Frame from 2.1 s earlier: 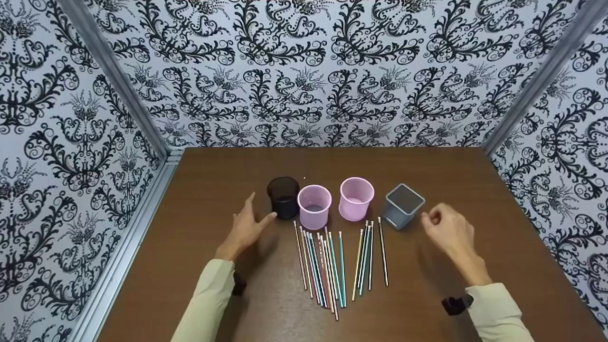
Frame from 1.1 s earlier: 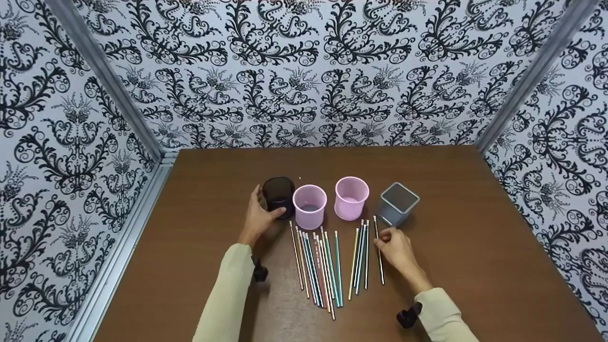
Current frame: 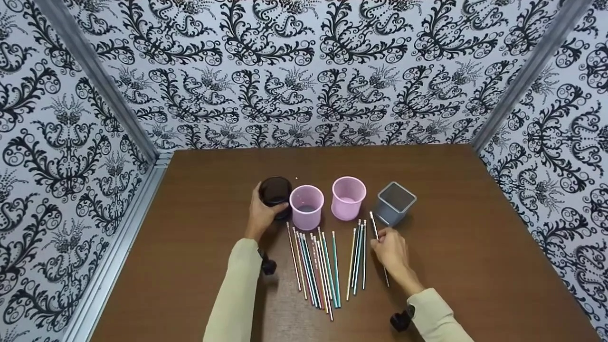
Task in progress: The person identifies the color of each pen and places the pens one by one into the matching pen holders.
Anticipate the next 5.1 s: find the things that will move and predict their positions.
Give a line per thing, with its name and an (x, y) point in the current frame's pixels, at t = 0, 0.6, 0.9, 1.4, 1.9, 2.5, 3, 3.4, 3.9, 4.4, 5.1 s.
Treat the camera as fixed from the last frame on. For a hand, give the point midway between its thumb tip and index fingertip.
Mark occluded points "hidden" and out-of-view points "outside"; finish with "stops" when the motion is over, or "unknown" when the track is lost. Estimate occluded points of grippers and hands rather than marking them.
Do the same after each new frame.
black pencil: (380, 249) (359, 226) (334, 203) (299, 178) (290, 184) (288, 193) stops
right hand: (378, 241) (359, 221) (337, 200) (303, 176) (295, 182) (293, 193) (298, 195) (324, 188) (356, 205) (370, 228) (371, 239)

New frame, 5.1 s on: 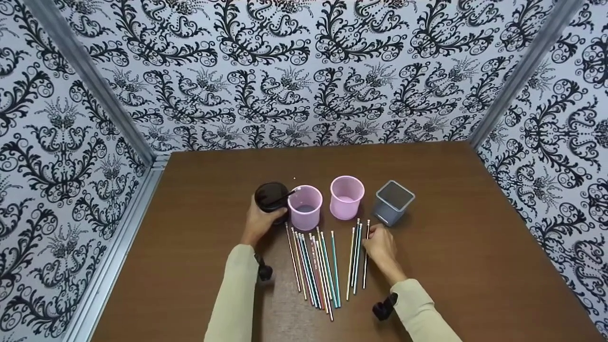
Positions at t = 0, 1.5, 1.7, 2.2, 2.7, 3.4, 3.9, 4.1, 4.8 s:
black pencil: (367, 254) (317, 209) (308, 205) (296, 185) (287, 181) (285, 196) stops
right hand: (370, 238) (321, 202) (312, 195) (300, 173) (296, 170) (293, 189) (292, 194) (294, 194) (312, 189)

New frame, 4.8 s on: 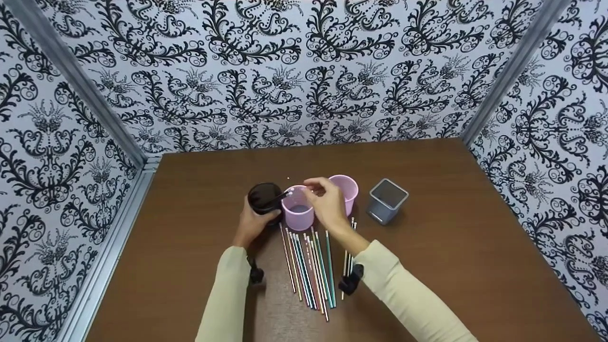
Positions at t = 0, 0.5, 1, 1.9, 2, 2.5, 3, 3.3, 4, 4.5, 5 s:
green pencil: (351, 264) (351, 264) (351, 264) (351, 264) (351, 264) (351, 264) (355, 256) (354, 259) (357, 261) (356, 261) (346, 235)
left hand: (269, 205) (268, 204) (267, 207) (273, 227) (280, 226) (294, 223) (298, 217) (301, 215) (306, 208) stops
right hand: (305, 189) (318, 194) (330, 202) (356, 225) (358, 227) (360, 235) (359, 237) (359, 239) (359, 242) (355, 236) (349, 213)

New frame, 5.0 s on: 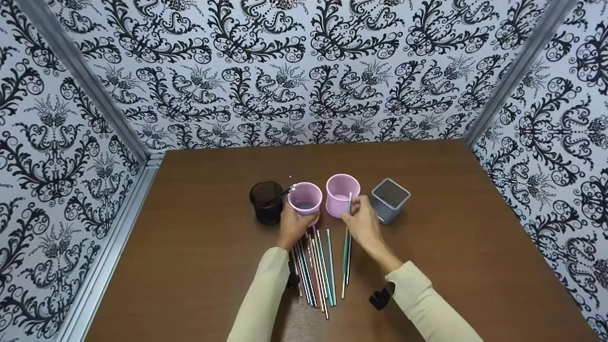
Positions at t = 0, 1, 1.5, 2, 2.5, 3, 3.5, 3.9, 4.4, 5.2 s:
green pencil: (348, 233) (334, 185) (328, 191) (320, 198) (319, 198) (318, 188) stops
left hand: (309, 206) (309, 206) (308, 207) (308, 207) (308, 207) (308, 208) (305, 212) (300, 217) (288, 234) (285, 247)
right hand: (350, 211) (351, 173) (345, 182) (333, 191) (332, 194) (344, 198) (365, 197) (378, 199) (392, 198) (397, 201)

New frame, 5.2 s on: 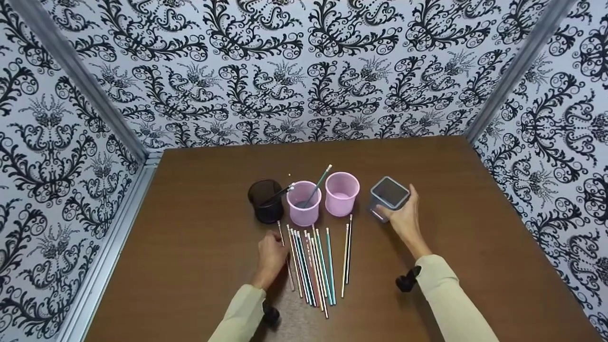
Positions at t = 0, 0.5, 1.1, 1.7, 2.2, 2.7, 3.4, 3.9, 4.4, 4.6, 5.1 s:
red pencil: (286, 256) (284, 262) (313, 250) (345, 218) (360, 186) (365, 186) (372, 191) (376, 193) stops
left hand: (284, 246) (288, 255) (321, 243) (349, 214) (357, 179) (360, 177) (362, 188) (367, 193) (356, 197) (349, 199) (341, 215)

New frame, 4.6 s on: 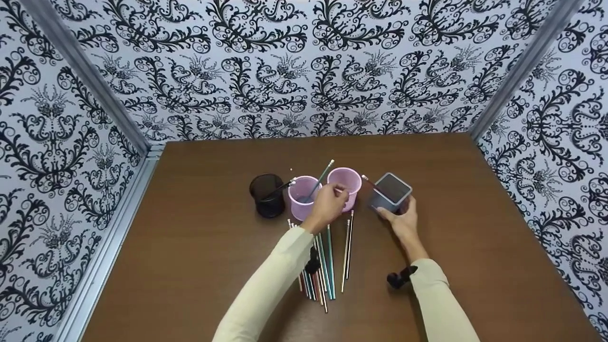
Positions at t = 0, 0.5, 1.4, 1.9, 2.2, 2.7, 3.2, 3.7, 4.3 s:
yellow pencil: (294, 267) (294, 267) (294, 267) (294, 267) (292, 254) (289, 254) (283, 256) (289, 251) (315, 190)
left hand: (350, 195) (343, 210) (312, 232) (294, 242) (294, 243) (293, 246) (292, 247) (303, 233) (324, 191)
right hand: (394, 204) (394, 205) (377, 214) (361, 202) (356, 197) (347, 192) (344, 191) stops

